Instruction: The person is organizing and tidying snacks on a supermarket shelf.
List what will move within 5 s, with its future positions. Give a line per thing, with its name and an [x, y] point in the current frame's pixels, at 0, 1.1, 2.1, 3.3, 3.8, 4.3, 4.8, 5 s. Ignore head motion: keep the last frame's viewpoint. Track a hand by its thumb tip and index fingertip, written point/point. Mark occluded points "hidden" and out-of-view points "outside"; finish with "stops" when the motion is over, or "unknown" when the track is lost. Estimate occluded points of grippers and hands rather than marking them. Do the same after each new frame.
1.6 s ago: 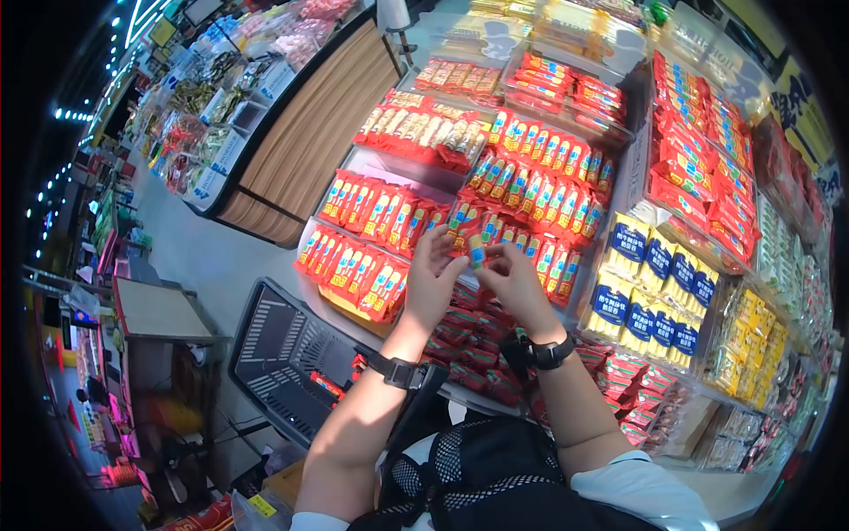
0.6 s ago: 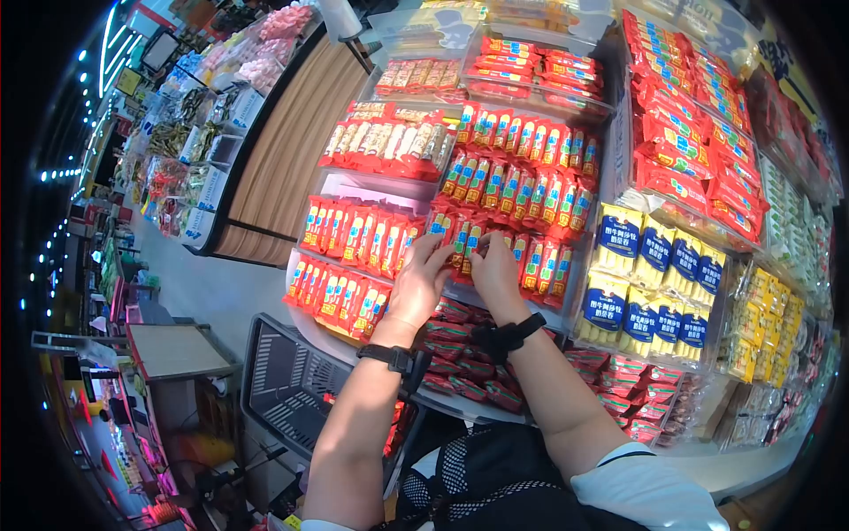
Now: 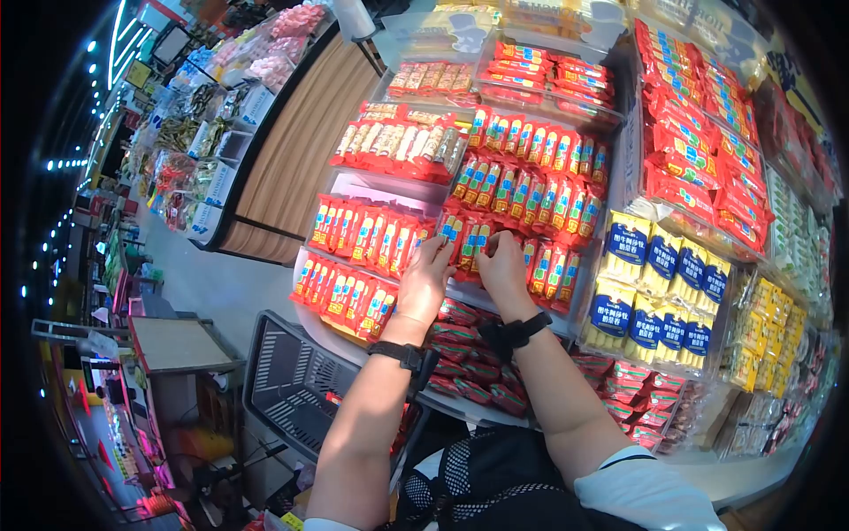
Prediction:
red wrapped snack bar: hidden hidden hidden hidden [368, 395] [306, 424] [342, 411] [363, 389]
red wrapped snack bar: hidden hidden hidden hidden hidden [319, 458] [351, 462] [382, 456]
red wrapped snack bar: hidden hidden hidden hidden hidden [335, 464] [359, 456] [389, 451]
left hand: [453, 269]/[453, 243] [462, 274]/[466, 259] [352, 319]/[337, 300] [388, 380]/[379, 366] [374, 399]/[362, 389] [292, 433]/[289, 423] [331, 424]/[313, 406] [358, 416]/[333, 407]
right hand: [481, 253]/[495, 240] [486, 256]/[500, 243] [491, 259]/[502, 243] [413, 394]/[414, 374] [438, 398]/[438, 377] [335, 432]/[321, 400] [363, 410]/[354, 382] [387, 384]/[392, 375]

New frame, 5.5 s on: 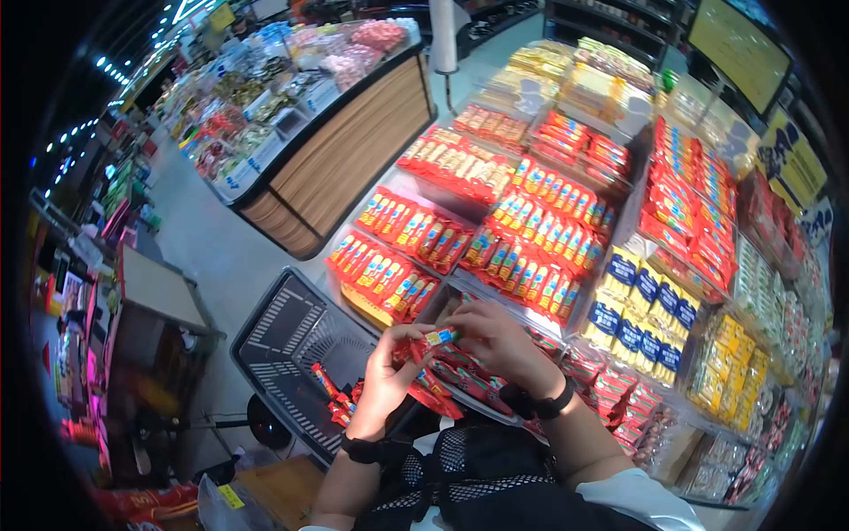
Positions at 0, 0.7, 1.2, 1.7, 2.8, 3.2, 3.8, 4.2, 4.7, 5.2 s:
red wrapped snack bar: [439, 337] [525, 268] [529, 273] hidden hidden hidden hidden hidden hidden hidden
red wrapped snack bar: [424, 394] [394, 365] [399, 365] [409, 364] [458, 319] [441, 330] [546, 288] [540, 275] [534, 278] hidden
red wrapped snack bar: [438, 392] [407, 383] [412, 380] [422, 378] [445, 366] [446, 365] [406, 361] [399, 363] [404, 354] [420, 344]
left hand: [428, 353]/[421, 334] [394, 343]/[391, 326] [401, 342]/[397, 329] [406, 337]/[406, 326] [438, 321]/[440, 316] [436, 330]/[432, 323] [381, 362]/[379, 345] [381, 361]/[377, 346] [388, 354]/[386, 339] [410, 349]/[404, 324]
right hand: [463, 334]/[460, 312] [512, 273]/[531, 270] [521, 270]/[536, 269] [507, 293]/[509, 296] [467, 324]/[472, 315] [464, 347]/[461, 332] [529, 285]/[544, 285] [530, 275]/[546, 269] [524, 273]/[538, 268] [435, 357]/[430, 336]

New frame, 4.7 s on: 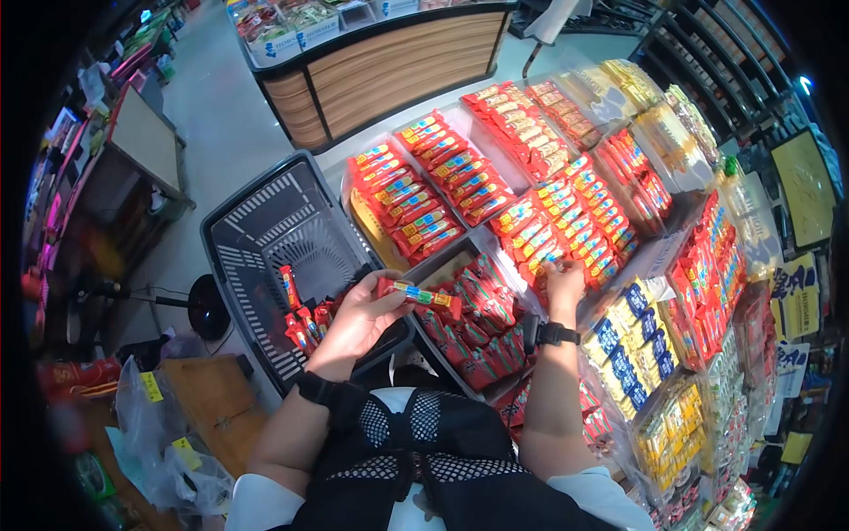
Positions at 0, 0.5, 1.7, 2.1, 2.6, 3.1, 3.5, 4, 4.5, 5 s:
red wrapped snack bar: [421, 295] [446, 291] [568, 276] [560, 276] hidden hidden hidden hidden hidden hidden
red wrapped snack bar: [289, 287] [289, 287] [289, 287] [289, 281] [289, 273] [294, 254] [410, 294] [568, 292] stops
left hand: [403, 288]/[405, 270] [435, 293]/[435, 262] [368, 271]/[368, 259] [299, 257]/[295, 248] [307, 293]/[298, 276] [305, 269]/[308, 257] [402, 330]/[398, 278] [351, 332]/[341, 299] [336, 303]/[333, 280] [343, 307]/[344, 290]
right hand: [550, 260]/[564, 261] [456, 310]/[459, 287] [555, 268]/[569, 273] [559, 270]/[570, 274] [509, 270]/[515, 264] [425, 277]/[428, 269] [402, 299]/[412, 290] [556, 286]/[578, 281] [563, 279]/[576, 285] [566, 283]/[572, 283]

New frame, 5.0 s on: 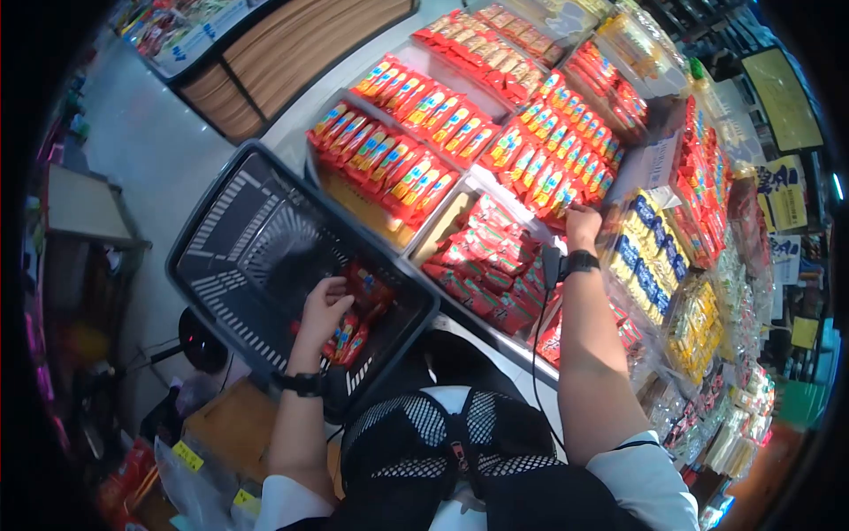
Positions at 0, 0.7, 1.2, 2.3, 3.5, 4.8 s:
red wrapped snack bar: hidden hidden hidden [544, 245] [592, 210] [610, 205]
red wrapped snack bar: hidden hidden hidden [509, 259] [484, 218] [552, 205]
left hand: [356, 292]/[349, 273] [366, 335]/[358, 309] [366, 338]/[353, 330] [536, 241]/[543, 239] [500, 191]/[507, 188] [554, 183]/[566, 186]
right hand: [572, 204]/[577, 203] [578, 300]/[580, 285] [586, 293]/[586, 283] [538, 260]/[555, 210] [580, 208]/[598, 215] [562, 218]/[571, 207]

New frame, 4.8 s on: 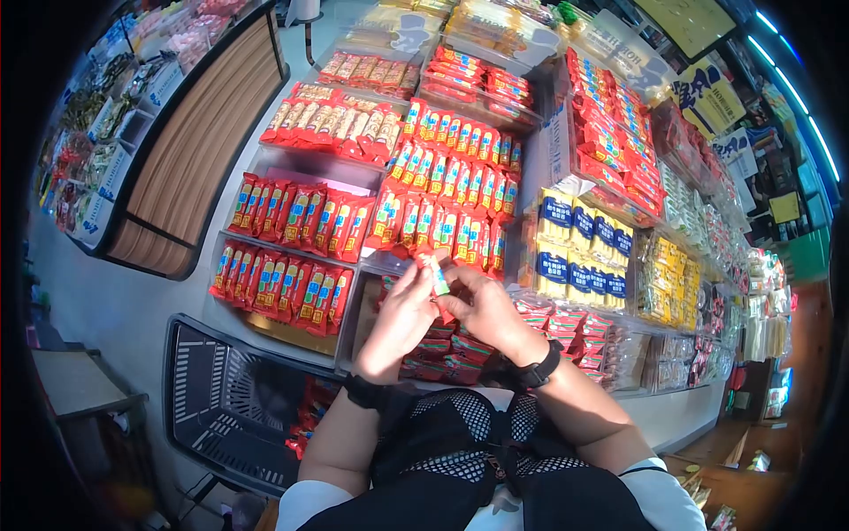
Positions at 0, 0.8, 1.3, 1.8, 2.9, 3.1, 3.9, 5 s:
red wrapped snack bar: [436, 280] [504, 232] [504, 232] [500, 234] [488, 241] hidden hidden hidden
left hand: [427, 259]/[445, 248] [493, 271]/[503, 253] [492, 273]/[497, 261] [480, 273]/[487, 260] [375, 292]/[375, 277] [253, 365]/[249, 356] [337, 378]/[314, 362] [326, 424]/[310, 416]
right hand: [450, 290]/[456, 272] [502, 247]/[516, 231] [503, 245]/[517, 229] [488, 250]/[506, 239] [495, 252]/[496, 247] [487, 271]/[485, 254] [450, 383]/[440, 364] [355, 436]/[335, 407]

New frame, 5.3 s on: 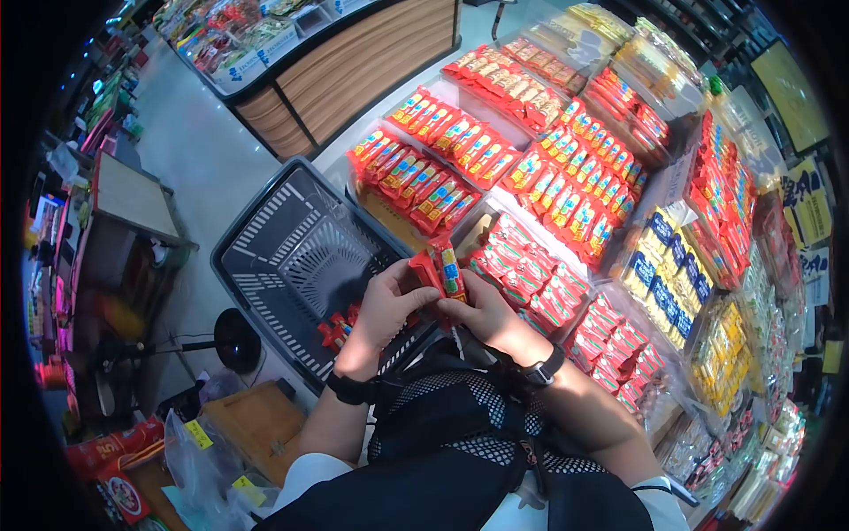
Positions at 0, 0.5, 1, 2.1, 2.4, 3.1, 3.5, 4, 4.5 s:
red wrapped snack bar: [450, 272] [523, 247] [582, 220] [591, 113] [587, 116] [596, 106] hidden hidden hidden
red wrapped snack bar: [427, 276] [493, 247] [550, 179] [582, 103] [581, 106] [586, 98] hidden hidden hidden
bunch of red snack bars: hidden hidden hidden hidden hidden hidden hidden [381, 294] [360, 264]
left hand: [437, 287]/[431, 257] [509, 256]/[505, 232] [555, 194]/[553, 176] [579, 109]/[577, 97] [577, 106]/[576, 102] [556, 73]/[556, 63] [352, 274]/[341, 258] [387, 311]/[395, 288] [365, 268]/[374, 263]
right hand: [439, 299]/[437, 279] [512, 272]/[506, 251] [575, 238]/[576, 231] [584, 116]/[590, 129] [586, 119]/[589, 125] [586, 113]/[588, 115] [538, 270]/[535, 261] [470, 347]/[469, 330] [485, 321]/[484, 291]

